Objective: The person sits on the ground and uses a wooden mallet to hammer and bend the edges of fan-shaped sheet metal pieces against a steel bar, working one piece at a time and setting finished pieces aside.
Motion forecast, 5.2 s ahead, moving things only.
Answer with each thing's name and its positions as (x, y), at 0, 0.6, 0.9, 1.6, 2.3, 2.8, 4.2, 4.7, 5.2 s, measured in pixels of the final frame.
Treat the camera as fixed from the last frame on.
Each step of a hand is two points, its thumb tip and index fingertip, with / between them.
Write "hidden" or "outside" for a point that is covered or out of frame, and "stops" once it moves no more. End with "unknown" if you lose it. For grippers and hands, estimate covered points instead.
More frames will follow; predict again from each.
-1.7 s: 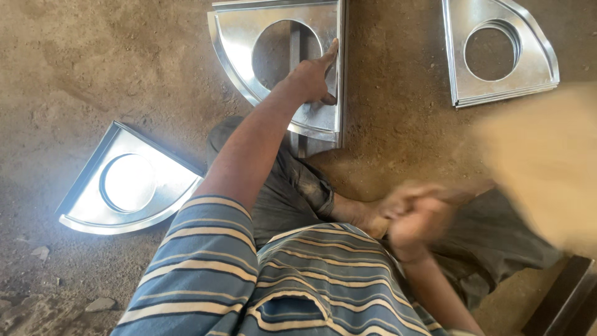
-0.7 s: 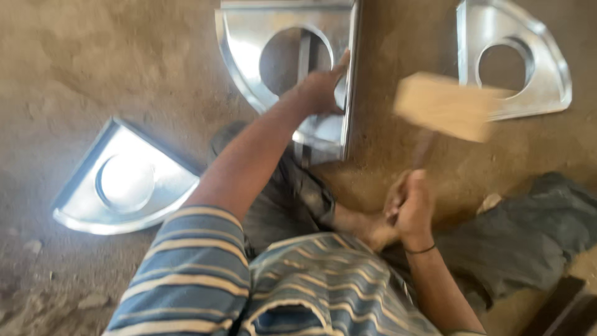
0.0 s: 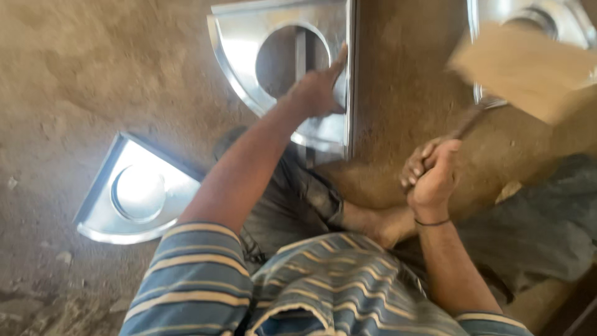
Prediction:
wooden mallet: (518, 79) (489, 54) (522, 29) (525, 41) outside (444, 32) (395, 119) (402, 181) (402, 181)
fan-shaped sheet metal piece with round hole: (289, 69) (288, 69) (289, 68) (286, 67) (284, 70) (284, 64) (282, 66) (301, 94) (301, 94)
left hand: (342, 111)/(341, 40) (340, 114)/(340, 42) (339, 115)/(338, 43) (340, 117)/(337, 44) (337, 119)/(334, 47) (335, 118)/(331, 47) (330, 106)/(332, 37) (350, 153)/(351, 136) outside
right hand: (429, 141)/(405, 159) (423, 122)/(404, 140) (440, 107)/(414, 128) (444, 84)/(415, 103) (402, 53)/(390, 81) (424, 56)/(398, 83) (385, 168)/(378, 187) (465, 276)/(463, 253) (499, 334)/(493, 302)

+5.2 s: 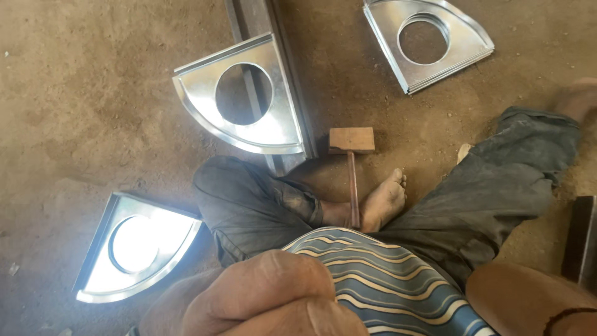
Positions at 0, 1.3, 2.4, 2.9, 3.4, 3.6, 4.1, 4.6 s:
wooden mallet: (352, 151) (352, 151) (357, 153) (362, 152) (369, 107) (444, 39) (443, 69) (393, 122)
left hand: (326, 298)/(343, 307) (269, 151)/(258, 130) (286, 127)/(272, 86) (302, 124)/(289, 74) (303, 126)/(288, 73) (302, 125)/(288, 73) (288, 125)/(283, 91) (300, 129)/(286, 80)
right hand: (452, 227)/(438, 203) (424, 180)/(419, 167) (352, 185)/(365, 168) (357, 186)/(367, 174) (372, 155)/(364, 168) (407, 142)/(391, 148) (396, 144)/(386, 159) (367, 175)/(370, 190)

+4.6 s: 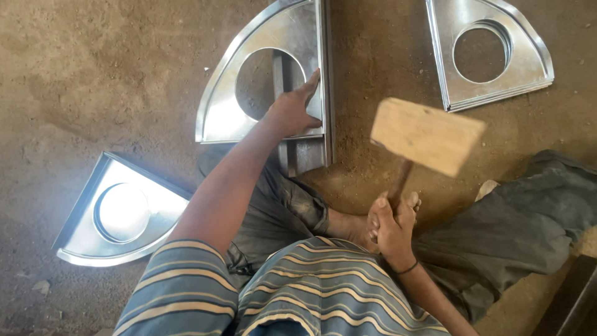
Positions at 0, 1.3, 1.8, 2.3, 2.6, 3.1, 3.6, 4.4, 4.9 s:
wooden mallet: (423, 145) (395, 96) (464, 87) (432, 42) (391, 40) (427, 13) outside outside (406, 2)
right hand: (382, 196)/(379, 211) (390, 161)/(380, 179) (436, 138)/(409, 150) (409, 125)/(390, 146) (394, 114)/(382, 136) (414, 99)/(394, 115) (416, 84)/(395, 103) (396, 48)/(380, 71) (398, 36)/(380, 65)

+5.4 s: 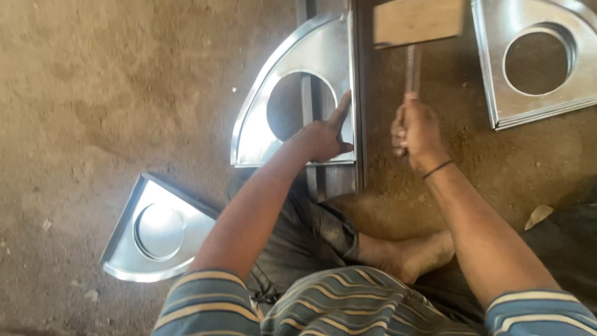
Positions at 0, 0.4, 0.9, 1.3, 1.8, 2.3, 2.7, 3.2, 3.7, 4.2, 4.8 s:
wooden mallet: (417, 33) (474, 29) (400, 35) (452, 38) (467, 88) (433, 60) (513, 84) (425, 131) (422, 159) (402, 185) (418, 186)
fan-shaped sheet metal piece with round hole: (301, 103) (300, 104) (300, 103) (301, 103) (300, 102) (301, 101) (300, 104) (297, 99) (296, 96) (295, 97) (483, 28)
left hand: (351, 150)/(346, 90) (349, 148)/(344, 89) (348, 149)/(343, 89) (349, 148)/(344, 88) (349, 148)/(344, 87) (352, 146)/(346, 86) (349, 145)/(344, 85) (347, 142)/(343, 80) (344, 137)/(341, 78) (341, 133)/(319, 81) (496, 93)/(480, 73)
right hand: (415, 91)/(406, 120) (442, 95)/(418, 120) (408, 90)/(397, 109) (412, 107)/(409, 127) (395, 91)/(397, 109) (420, 109)/(409, 125) (440, 131)/(420, 146) (413, 162)/(404, 179) (416, 182)/(403, 195) (379, 203)/(381, 214) (366, 215)/(375, 220)

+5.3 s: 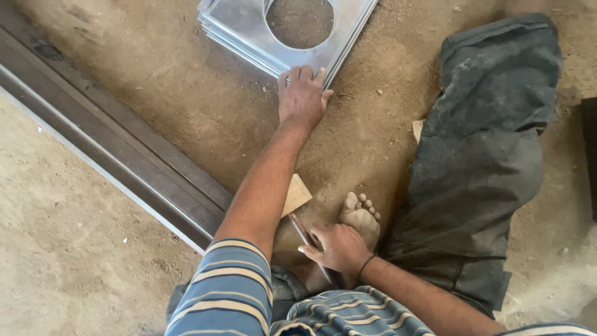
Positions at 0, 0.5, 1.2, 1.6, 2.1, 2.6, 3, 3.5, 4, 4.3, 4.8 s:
wooden mallet: (297, 205) (272, 257) (264, 294) (276, 268) (266, 281) stops
fan-shaped sheet metal piece with round hole: (297, 19) (298, 32) stops
fan-shaped sheet metal piece with round hole: outside outside outside outside (186, 335) (274, 236) (247, 148) (185, 200) (163, 224) (161, 218) (157, 228)
left hand: (331, 96)/(322, 69) (339, 152)/(316, 118) (244, 320)/(200, 334) (213, 331)/outside (251, 312)/(242, 306) (252, 284)/(234, 275) outside/(196, 293) (258, 237)/(246, 230) (221, 248)/(204, 234) (231, 241)/(207, 231) (228, 244)/(201, 223)
right hand: (303, 250)/(320, 243) (322, 226)/(331, 221) (341, 184)/(356, 174) (314, 166)/(325, 158) (290, 158)/(296, 155) (294, 143)/(296, 143) (289, 144)/(288, 145) (275, 172)/(264, 163) (227, 184)/(244, 180) (227, 190)/(246, 184) (244, 200)/(254, 196)

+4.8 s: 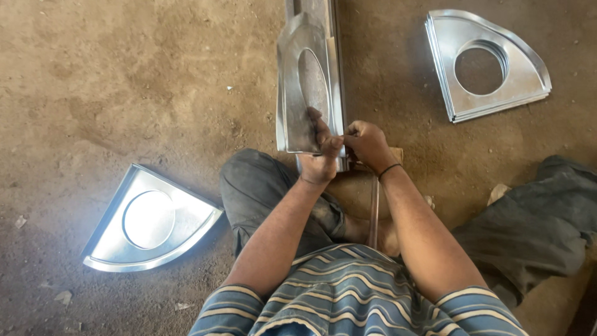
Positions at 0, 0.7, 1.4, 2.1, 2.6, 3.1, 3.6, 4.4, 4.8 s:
wooden mallet: (381, 173) (381, 173) (381, 173) (392, 139) (397, 126) (403, 145) (389, 140) (441, 143) (378, 145)
fan-shaped sheet metal piece with round hole: (309, 86) (304, 87) (306, 87) (309, 87) (312, 81) (304, 82) (302, 81) (297, 83) (302, 78)
left hand: (339, 140)/(321, 115) (333, 141)/(317, 113) (334, 142)/(314, 113) (343, 139)/(321, 114) (341, 133)/(325, 121) (334, 130)/(317, 122) (328, 132)/(307, 106) (322, 128)/(309, 109) (328, 124)/(317, 114)
right hand: (339, 134)/(344, 139) (339, 140)/(344, 143) (366, 174)/(382, 165) (390, 210)/(384, 218) (391, 199)/(385, 214) (383, 201)/(382, 213) (391, 190)/(386, 205) (396, 194)/(384, 201) (373, 189)/(371, 205)

